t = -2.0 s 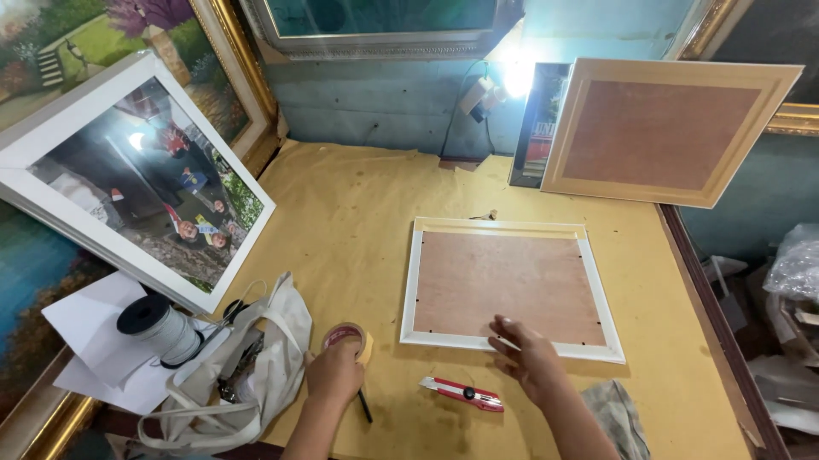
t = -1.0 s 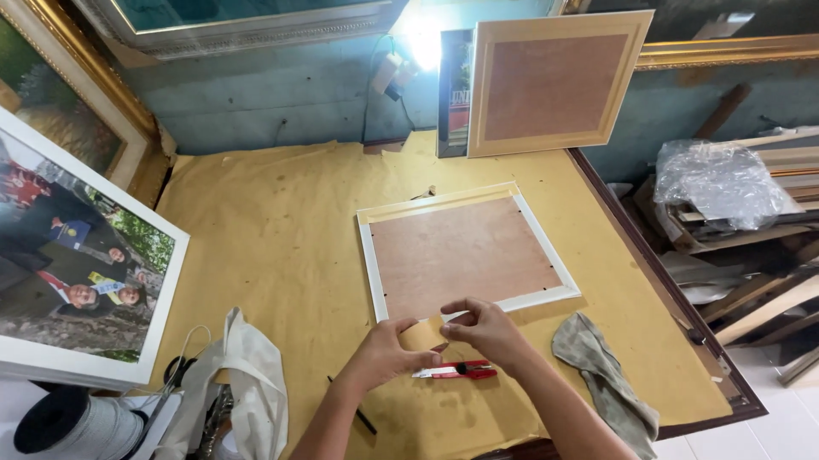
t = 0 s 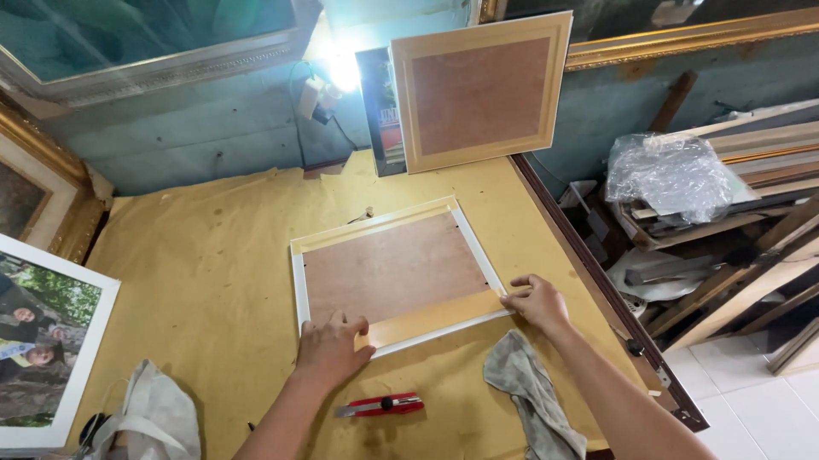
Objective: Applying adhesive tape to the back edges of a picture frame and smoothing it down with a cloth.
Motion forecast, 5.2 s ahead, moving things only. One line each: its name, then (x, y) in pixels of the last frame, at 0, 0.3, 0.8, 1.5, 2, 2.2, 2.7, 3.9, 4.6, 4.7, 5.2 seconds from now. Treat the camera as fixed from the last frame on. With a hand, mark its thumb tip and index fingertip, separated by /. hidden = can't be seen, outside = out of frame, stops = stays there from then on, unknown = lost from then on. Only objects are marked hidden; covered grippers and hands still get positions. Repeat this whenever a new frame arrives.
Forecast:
roll of tan adhesive tape: (357, 341) (366, 337) hidden hidden hidden hidden (303, 353) (275, 376) (269, 375) (274, 377) (275, 379)
left hand: (372, 346)/(363, 335) (376, 344)/(372, 337) (381, 348)/(374, 342) (380, 347)/(376, 343) (375, 347)/(372, 346) (380, 351)/(372, 345) (323, 364)/(320, 350) (278, 386)/(284, 375) stops

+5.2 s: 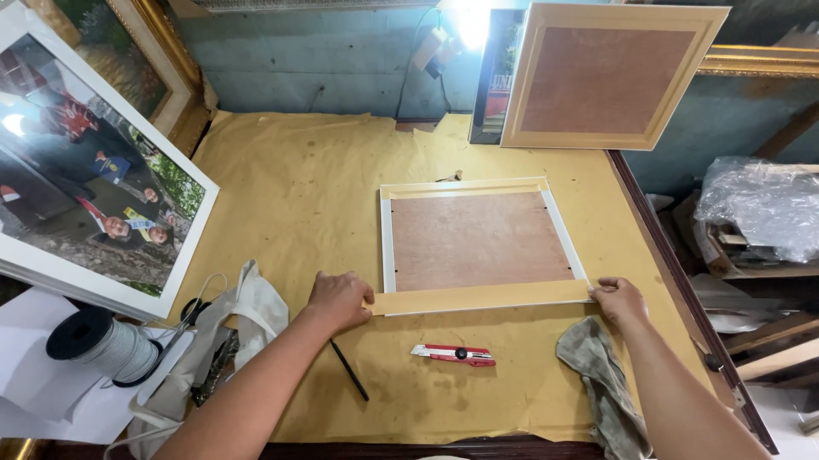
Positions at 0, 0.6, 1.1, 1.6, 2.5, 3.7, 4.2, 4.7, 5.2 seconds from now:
roll of tan adhesive tape: (365, 305) (365, 304) (369, 301) (370, 302) (369, 300) (378, 298) (337, 305) stops
grey cloth: (598, 378) (592, 373) (568, 302) (499, 342) (504, 361) (493, 359) (537, 350) (569, 345) (590, 350)
left hand: (365, 311)/(370, 301) (372, 312)/(369, 304) (374, 305)/(369, 298) (369, 304)/(367, 297) (365, 306)/(368, 285) (379, 306)/(375, 272) (514, 338)/(515, 299) (566, 330)/(557, 284) (572, 325)/(567, 284)
right hand: (588, 292)/(599, 284) (570, 336)/(585, 331) (564, 311)/(569, 289) (451, 329)/(440, 296) (459, 326)/(463, 298) (482, 315)/(485, 293) (552, 307)/(549, 282) (583, 303)/(581, 275) (605, 309)/(592, 282)

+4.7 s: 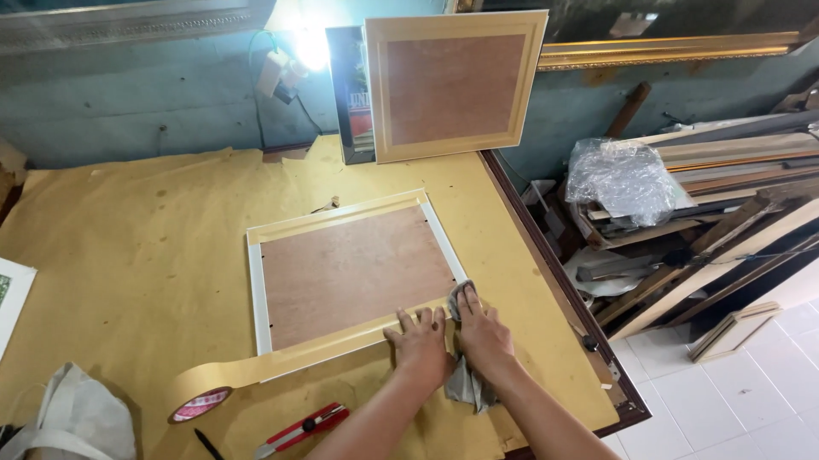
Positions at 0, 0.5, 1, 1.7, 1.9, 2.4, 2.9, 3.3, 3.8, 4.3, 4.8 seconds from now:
grey cloth: (467, 363) (487, 364) (480, 355) (443, 321) (475, 347) (409, 375) (278, 358) (262, 358) (246, 357) (385, 353) (465, 364)
left hand: (452, 356)/(438, 309) (456, 351)/(448, 307) (453, 357)/(431, 311) (335, 399)/(301, 359) (330, 409)/(300, 361) (331, 420)/(296, 372) (302, 436)/(261, 385) (305, 453)/(269, 388) (290, 459)/(258, 398) (321, 421)/(277, 378) (396, 393)/(362, 340)
right hand: (466, 322)/(463, 292) (488, 323)/(473, 297) (483, 322)/(467, 296) (432, 329)/(425, 310) (479, 308)/(467, 306) (364, 357)/(350, 338) (268, 386)/(253, 364) (250, 391)/(232, 363) (230, 385)/(212, 373) (384, 364)/(365, 341) (462, 337)/(453, 304)

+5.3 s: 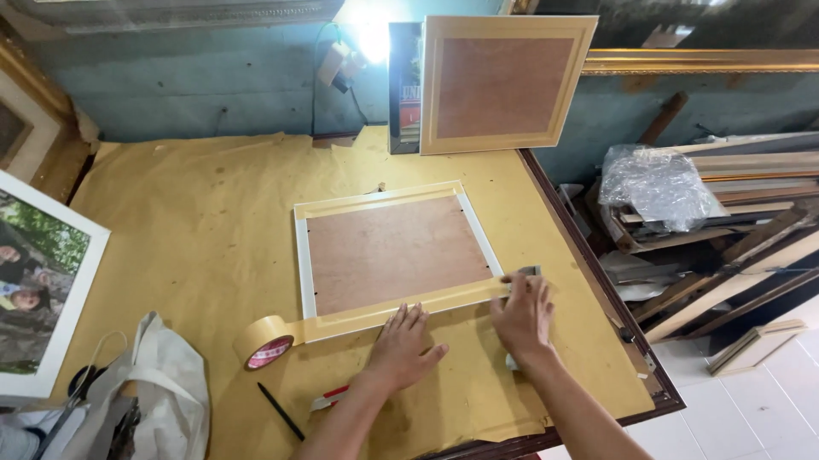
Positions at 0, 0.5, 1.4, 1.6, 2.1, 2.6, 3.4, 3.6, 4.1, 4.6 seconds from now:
roll of tan adhesive tape: (265, 344) (279, 331) (260, 335) (256, 334) (252, 334) (253, 335) (244, 335) (274, 325) (295, 355) (368, 352)
red utility knife: (335, 396) (342, 397) (290, 342) (285, 343) (282, 346) (295, 341) (304, 365) (330, 333) (367, 354) (404, 376)
left hand: (446, 345)/(424, 310) (279, 329)/(274, 307) (282, 308)/(294, 311) (276, 322)/(286, 319) (275, 325)/(282, 322) (278, 323)/(285, 320) (270, 320)/(274, 317) (273, 323)/(262, 299) (293, 349)/(276, 326) (380, 358)/(373, 332)
right hand: (499, 299)/(504, 284) (348, 410)/(345, 387) (291, 360)/(299, 375) (289, 361)/(297, 375) (284, 366)/(292, 379) (285, 364)/(305, 370) (298, 389)/(307, 401) (328, 356)/(334, 353) (372, 368)/(377, 377) (380, 323)/(362, 320)

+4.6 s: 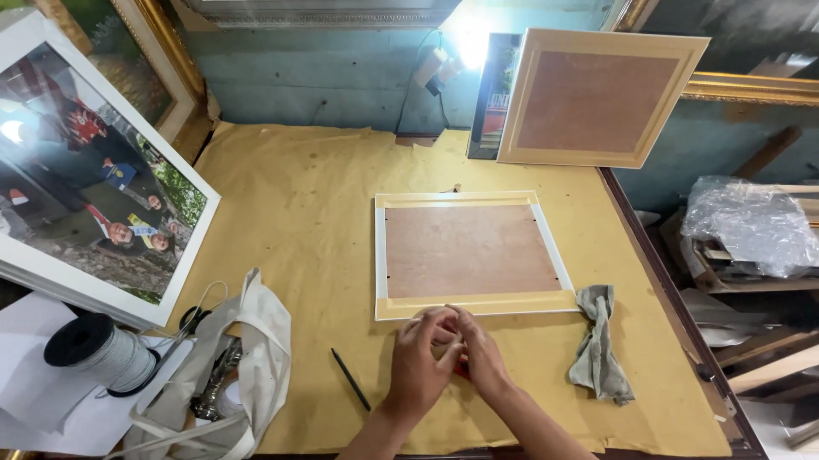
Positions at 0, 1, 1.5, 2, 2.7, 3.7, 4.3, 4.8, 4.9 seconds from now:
roll of tan adhesive tape: (443, 337) (445, 362) (445, 362) (445, 362) (445, 362) (461, 319) (464, 317) (455, 318) (454, 315)
white picture frame with brown backing: (470, 252) (467, 252) (456, 241) (442, 247) (449, 233) (445, 239) stops
left hand: (457, 344)/(456, 317) (407, 308)/(377, 308) (365, 292)/(353, 308) (447, 297)/(439, 302) (393, 293)/(397, 296) (454, 339)/(461, 332) (451, 343)/(461, 332) (458, 336)/(463, 318) (456, 340)/(466, 313)
right hand: (461, 311)/(440, 307) (555, 281)/(564, 288) (554, 274)/(559, 290) (518, 278)/(532, 299) (486, 285)/(468, 304) (465, 330)/(459, 291) (486, 289)/(446, 312) (466, 325)/(459, 290) (461, 333)/(456, 289)

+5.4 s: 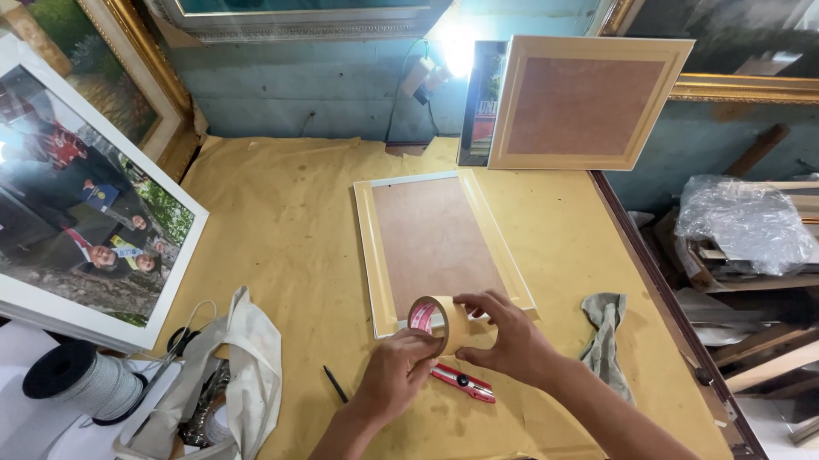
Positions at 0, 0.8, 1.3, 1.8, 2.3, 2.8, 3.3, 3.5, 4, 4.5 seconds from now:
roll of tan adhesive tape: (436, 325) (440, 333) (427, 322) (464, 324) (477, 329) (485, 302) (443, 310) (433, 306) (402, 310) (402, 305)
left hand: (435, 357)/(452, 340) (448, 366)/(459, 353) (443, 348)/(443, 357) (482, 352)/(486, 347) (500, 353)/(493, 367) (503, 325)/(500, 335) (460, 335)/(467, 330) (442, 336)/(454, 324) (409, 336)/(408, 342) (410, 332)/(408, 338)
right hand: (461, 356)/(455, 302) (450, 366)/(443, 300) (452, 343)/(459, 329) (493, 345)/(503, 325) (505, 349)/(511, 323) (508, 324)/(517, 298) (465, 331)/(481, 312) (454, 330)/(473, 312) (423, 331)/(437, 308) (423, 327)/(433, 305)

